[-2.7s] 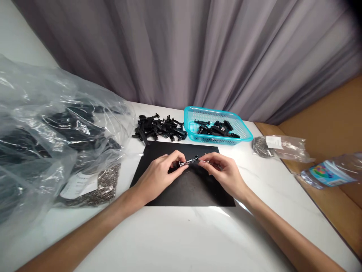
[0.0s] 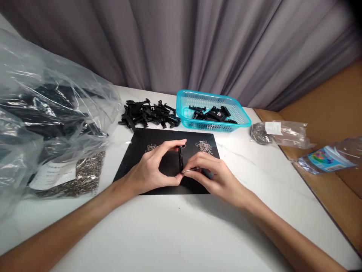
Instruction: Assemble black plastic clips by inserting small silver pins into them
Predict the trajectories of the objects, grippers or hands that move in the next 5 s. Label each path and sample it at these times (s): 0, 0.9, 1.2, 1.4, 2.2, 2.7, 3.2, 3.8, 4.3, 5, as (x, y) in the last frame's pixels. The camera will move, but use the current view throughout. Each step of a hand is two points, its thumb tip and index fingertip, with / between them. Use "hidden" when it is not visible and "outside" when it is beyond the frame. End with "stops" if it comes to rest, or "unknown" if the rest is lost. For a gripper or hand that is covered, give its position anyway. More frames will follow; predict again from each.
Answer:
black plastic clip: (180, 159) (180, 158) (182, 159) (182, 160) (182, 164) (179, 158) (178, 157) (176, 157) (178, 157) (177, 152)
thin metal tool: (195, 169) hidden hidden hidden (195, 170) (204, 152) (190, 166) (190, 168) (230, 143) (222, 144)
left hand: (179, 172)/(185, 143) (180, 173)/(186, 142) (181, 172)/(187, 144) (181, 171)/(187, 144) (179, 172)/(190, 151) (180, 171)/(182, 143) (177, 171)/(182, 143) (178, 170)/(178, 142) (181, 171)/(179, 144) (182, 166)/(178, 141)
right hand: (187, 173)/(184, 176) (186, 169)/(186, 170) (187, 173)/(186, 175) (187, 174)/(185, 176) (183, 178)/(188, 174) (202, 150)/(195, 165) (196, 159)/(188, 169) (193, 164)/(182, 172) (231, 134)/(218, 149) (216, 141)/(213, 144)

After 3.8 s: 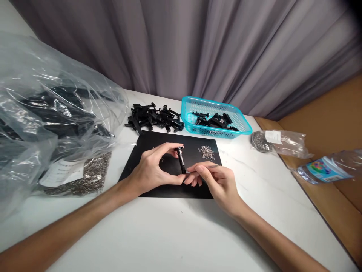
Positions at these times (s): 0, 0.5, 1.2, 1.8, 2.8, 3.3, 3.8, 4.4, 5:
black plastic clip: (181, 160) (183, 160) (181, 156) (187, 170) (190, 176) stops
thin metal tool: (195, 172) (234, 149) (225, 149) (214, 157) (203, 162) (201, 163) hidden hidden (214, 158)
left hand: (182, 173)/(184, 146) (185, 174)/(184, 148) (186, 169)/(183, 145) (188, 185)/(193, 157) (192, 193)/(190, 166) (194, 192)/(189, 166) (194, 192)/(190, 167) (194, 192)/(190, 167) (192, 191)/(192, 165)
right hand: (198, 167)/(187, 175) (236, 140)/(222, 154) (219, 147)/(216, 149) (209, 154)/(201, 155) (196, 163)/(195, 164) (193, 164)/(194, 165) (193, 165)/(194, 168) (197, 167)/(192, 172) (216, 149)/(205, 155)

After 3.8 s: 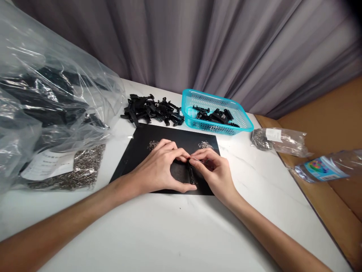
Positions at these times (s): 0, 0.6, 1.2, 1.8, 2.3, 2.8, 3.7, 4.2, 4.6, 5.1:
thin metal tool: hidden hidden (215, 154) (202, 157) (203, 158) (203, 158) (205, 160) (204, 160) (217, 149) (204, 156)
right hand: (193, 160)/(193, 164) (197, 163)/(191, 168) (218, 144)/(206, 151) (204, 151)/(199, 158) (203, 153)/(198, 159) (203, 153)/(198, 160) (203, 157)/(193, 159) (201, 157)/(192, 162) (217, 143)/(210, 151) (204, 157)/(198, 157)

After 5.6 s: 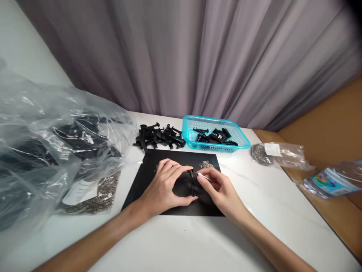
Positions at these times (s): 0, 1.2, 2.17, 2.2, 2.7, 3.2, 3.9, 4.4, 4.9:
black plastic clip: (192, 183) (193, 138) stops
black plastic clip: hidden hidden (181, 182) (181, 182) (185, 184) (189, 190) (192, 189) (194, 183) (190, 181)
left hand: (193, 193)/(192, 170) (150, 149)/(148, 151) (190, 202)/(189, 167) (189, 203)/(188, 167) (187, 196)/(189, 172) (190, 184)/(189, 185) (190, 182)/(189, 185) (195, 195)/(197, 170) (190, 193)/(195, 169)
right hand: (199, 176)/(196, 177) (190, 180)/(187, 181) (195, 183)/(197, 188) (195, 183)/(197, 188) (195, 188)/(195, 189) (194, 185)/(196, 186) (197, 186)/(195, 182) (203, 176)/(201, 177) (201, 180)/(197, 179)

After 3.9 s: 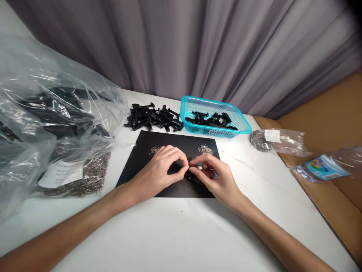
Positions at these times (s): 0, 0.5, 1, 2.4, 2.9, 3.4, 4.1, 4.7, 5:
black plastic clip: (188, 173) (190, 168) (186, 165) (187, 163) (186, 160) (187, 161) (190, 166) (187, 163) (184, 163)
thin metal tool: (201, 168) (208, 160) (206, 161) hidden (215, 177) (221, 177) (218, 175) (216, 170) (208, 162)
left hand: (186, 166)/(185, 169) (190, 179)/(194, 155) (185, 178)/(191, 152) (182, 172)/(196, 153) (181, 171)/(192, 147) (183, 171)/(193, 148) (186, 174)/(198, 153) (182, 172)/(192, 150) (183, 175)/(187, 149)
right hand: (193, 170)/(191, 166) (200, 160)/(197, 161) (198, 164)/(194, 163) (198, 178)/(182, 176) (193, 174)/(198, 157) (197, 174)/(199, 154) (194, 180)/(196, 161) (194, 174)/(201, 163) (204, 165)/(201, 159)

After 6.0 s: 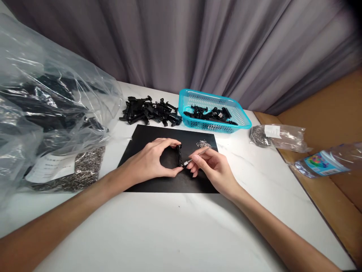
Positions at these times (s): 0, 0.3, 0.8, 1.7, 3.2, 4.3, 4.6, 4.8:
thin metal tool: (193, 159) (193, 159) (193, 162) (215, 145) (217, 141) (231, 150) (227, 152) (227, 151)
right hand: (194, 157)/(193, 161) (193, 159)/(191, 162) (192, 162)/(190, 164) (212, 144)/(207, 153) (208, 147)/(201, 139) (216, 152)/(216, 155) (216, 151)/(214, 154) (216, 147)/(214, 149)

